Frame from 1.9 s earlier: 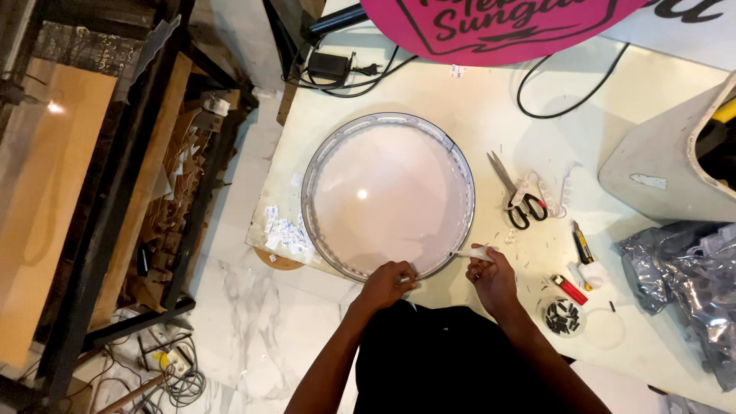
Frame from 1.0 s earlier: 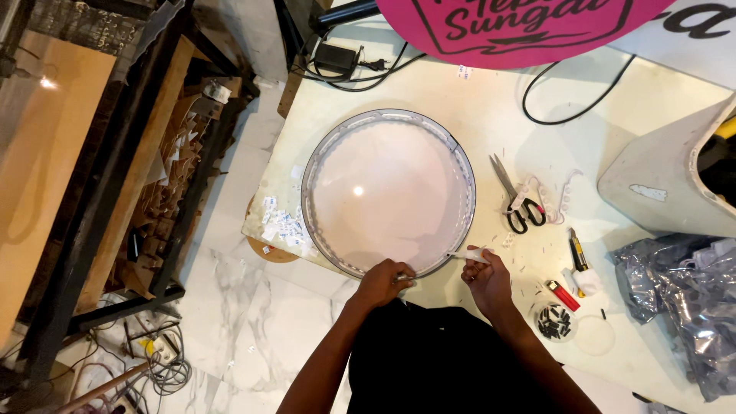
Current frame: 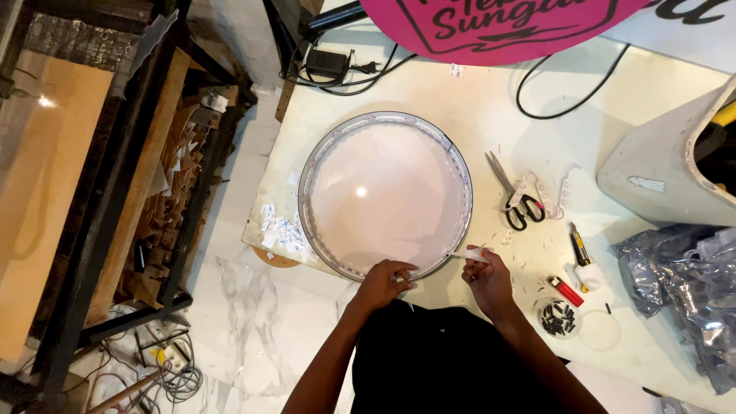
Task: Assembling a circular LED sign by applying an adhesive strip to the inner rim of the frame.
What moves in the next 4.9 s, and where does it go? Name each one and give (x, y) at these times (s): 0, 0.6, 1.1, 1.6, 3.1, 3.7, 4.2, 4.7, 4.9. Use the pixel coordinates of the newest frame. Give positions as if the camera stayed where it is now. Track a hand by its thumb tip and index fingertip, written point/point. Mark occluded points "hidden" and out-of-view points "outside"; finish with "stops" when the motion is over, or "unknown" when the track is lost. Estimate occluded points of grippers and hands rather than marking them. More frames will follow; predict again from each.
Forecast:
small white glue bottle with nozzle: (475, 255) (476, 254) (476, 254) (474, 256) (479, 260) (480, 260) (444, 274) (462, 262) (473, 258)
left hand: (412, 286)/(415, 268) (412, 286)/(416, 271) (414, 285)/(415, 278) (412, 287)/(408, 282) (411, 283)/(415, 277) (413, 286)/(407, 281) (385, 287)/(381, 278) (384, 291)/(384, 282) (391, 288)/(396, 280)
right hand: (486, 249)/(470, 246) (486, 249)/(471, 246) (487, 250)/(472, 245) (486, 250)/(470, 246) (489, 251)/(473, 256) (489, 251)/(473, 254) (450, 262)/(433, 279) (472, 249)/(449, 255) (486, 245)/(463, 248)

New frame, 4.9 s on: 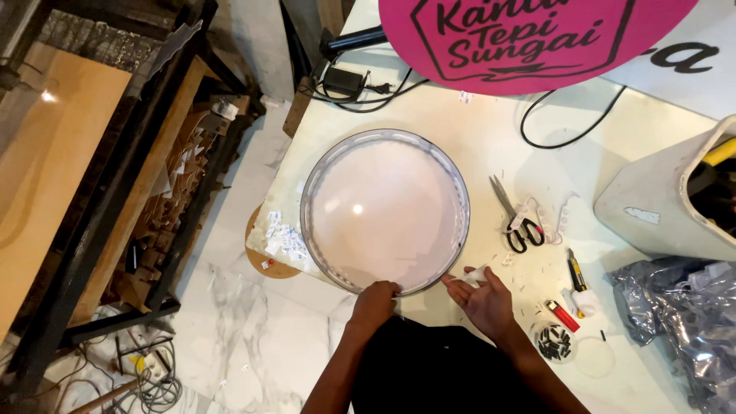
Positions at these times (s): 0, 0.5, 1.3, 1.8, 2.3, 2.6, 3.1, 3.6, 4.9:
small white glue bottle with nozzle: (475, 276) (486, 272) (470, 272) (466, 270) (465, 272) (464, 273) (461, 269) (455, 272) (454, 274)
left hand: (394, 301)/(399, 293) (412, 295)/(413, 292) (415, 285)/(414, 288) (415, 284)/(411, 286) (413, 282)/(411, 283) (415, 302)/(414, 286) stops
right hand: (488, 264)/(465, 266) (495, 264)/(475, 264) (479, 264)/(459, 268) (476, 263)/(457, 266) (474, 264)/(455, 268) (471, 265)/(458, 268) (452, 266)/(447, 271) (444, 269)/(444, 279) (447, 269)/(443, 279)

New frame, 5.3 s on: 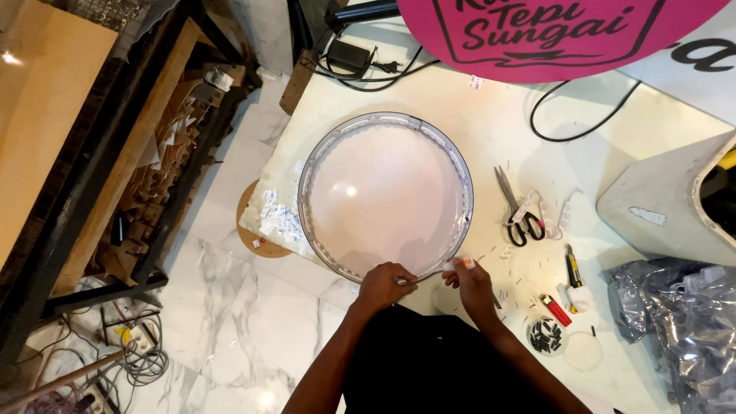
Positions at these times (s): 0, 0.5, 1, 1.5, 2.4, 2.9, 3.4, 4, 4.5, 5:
left hand: (413, 287)/(414, 280) (415, 283)/(417, 281) (415, 284)/(418, 276) (409, 275)/(415, 267) (398, 262)/(405, 263) (406, 265)/(405, 267) (407, 269)/(407, 269) (399, 252)/(385, 241) (418, 258)/(367, 216) (409, 279)/(374, 215)
right hand: (456, 259)/(449, 266) (470, 257)/(458, 260) (479, 256)/(465, 256) stops

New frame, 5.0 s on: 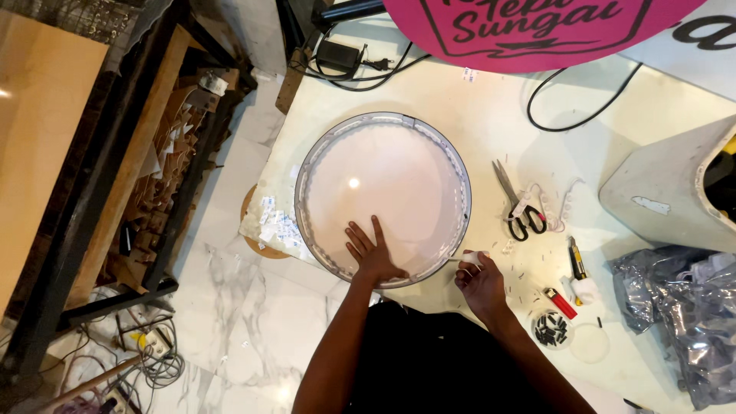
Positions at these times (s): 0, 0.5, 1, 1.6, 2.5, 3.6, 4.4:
left hand: (410, 279)/(372, 217) (374, 238)/(359, 223) (383, 239)/(377, 225) (411, 275)/(382, 218) (401, 254)/(383, 221) (413, 285)/(414, 281) (409, 286)/(417, 257)

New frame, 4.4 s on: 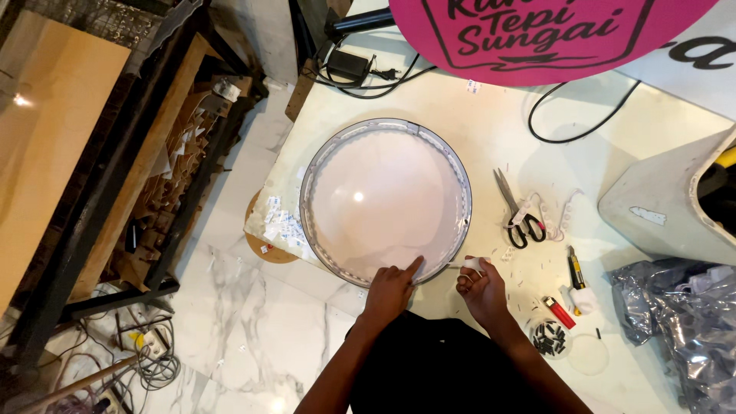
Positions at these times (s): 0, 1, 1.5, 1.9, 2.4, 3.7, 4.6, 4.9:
left hand: (411, 287)/(420, 259) (413, 287)/(416, 281) stops

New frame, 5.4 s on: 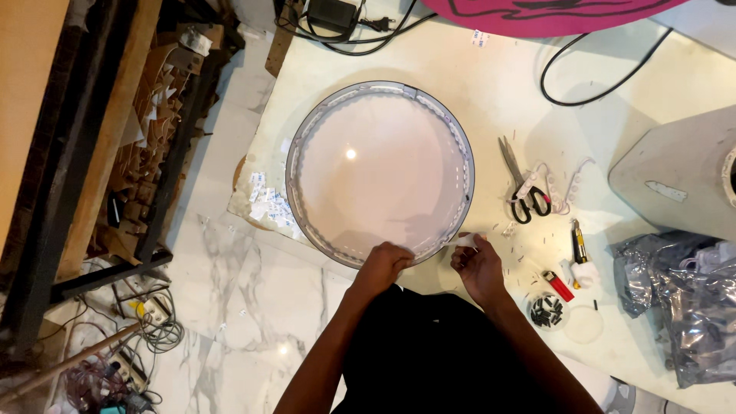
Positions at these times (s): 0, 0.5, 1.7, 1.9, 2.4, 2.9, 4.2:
right hand: (477, 236)/(462, 235) (471, 237)/(456, 237) (451, 245)/(445, 247) (450, 245)/(444, 247) (450, 245)/(443, 247) (473, 240)/(458, 241) (483, 239)/(469, 238)

